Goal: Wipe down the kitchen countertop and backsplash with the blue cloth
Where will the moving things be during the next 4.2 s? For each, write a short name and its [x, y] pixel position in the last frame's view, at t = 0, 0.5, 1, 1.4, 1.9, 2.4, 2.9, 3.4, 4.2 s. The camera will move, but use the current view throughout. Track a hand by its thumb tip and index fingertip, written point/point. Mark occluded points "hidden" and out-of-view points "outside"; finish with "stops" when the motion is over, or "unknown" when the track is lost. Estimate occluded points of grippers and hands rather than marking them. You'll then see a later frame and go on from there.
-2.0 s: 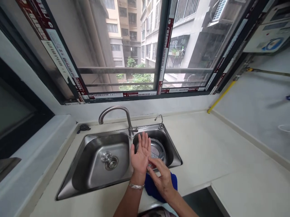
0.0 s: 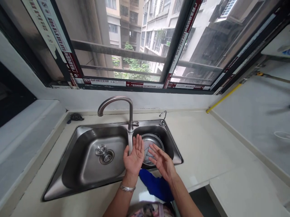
left hand: [130, 145]/[135, 137] [148, 141]/[149, 131] [157, 148]/[155, 142] [140, 134]/[143, 130] [146, 138]/[146, 139] [156, 154]/[159, 152] [153, 149]/[155, 149] [155, 146]/[157, 143] [156, 151]/[155, 158]
right hand: [159, 149]/[153, 145] [163, 147]/[150, 145] [164, 151]/[150, 149] [173, 153]/[159, 149] [173, 156]/[156, 153] [172, 156]/[158, 152] [171, 155]/[158, 151] [165, 153]/[150, 151] [187, 149]/[173, 140]

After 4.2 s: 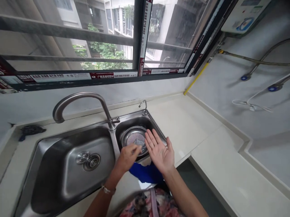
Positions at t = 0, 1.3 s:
left hand: [139, 146]/[139, 152] [141, 148]/[140, 142]
right hand: [167, 136]/[153, 131] [152, 143]/[144, 143]

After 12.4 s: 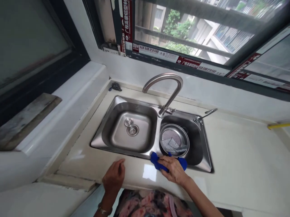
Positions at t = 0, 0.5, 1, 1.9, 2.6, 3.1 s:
blue cloth: [167, 162] [150, 156] [147, 144] [148, 156] [138, 152] [148, 145]
right hand: [161, 169]/[156, 163] [141, 162]/[139, 160] [144, 135]/[141, 133] [134, 160]/[133, 158] [133, 158]/[127, 156] [146, 145]/[141, 141]

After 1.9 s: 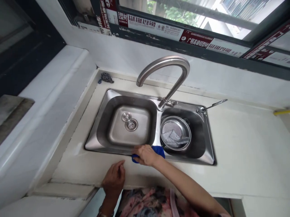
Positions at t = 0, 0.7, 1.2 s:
blue cloth: [149, 154] [138, 152] [148, 145]
right hand: [134, 160]/[133, 157] [133, 159]/[127, 156] [146, 144]/[140, 140]

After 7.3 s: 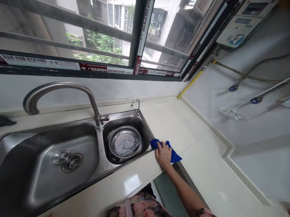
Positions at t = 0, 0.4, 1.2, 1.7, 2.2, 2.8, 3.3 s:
blue cloth: [166, 151] [153, 159] [207, 165] [178, 128] [161, 124] [167, 146] [167, 147]
right hand: [157, 149]/[157, 142] [143, 163]/[142, 154] [201, 154]/[204, 154] [171, 124]/[173, 121] [154, 126]/[153, 121] [163, 150]/[161, 142] [172, 151]/[170, 148]

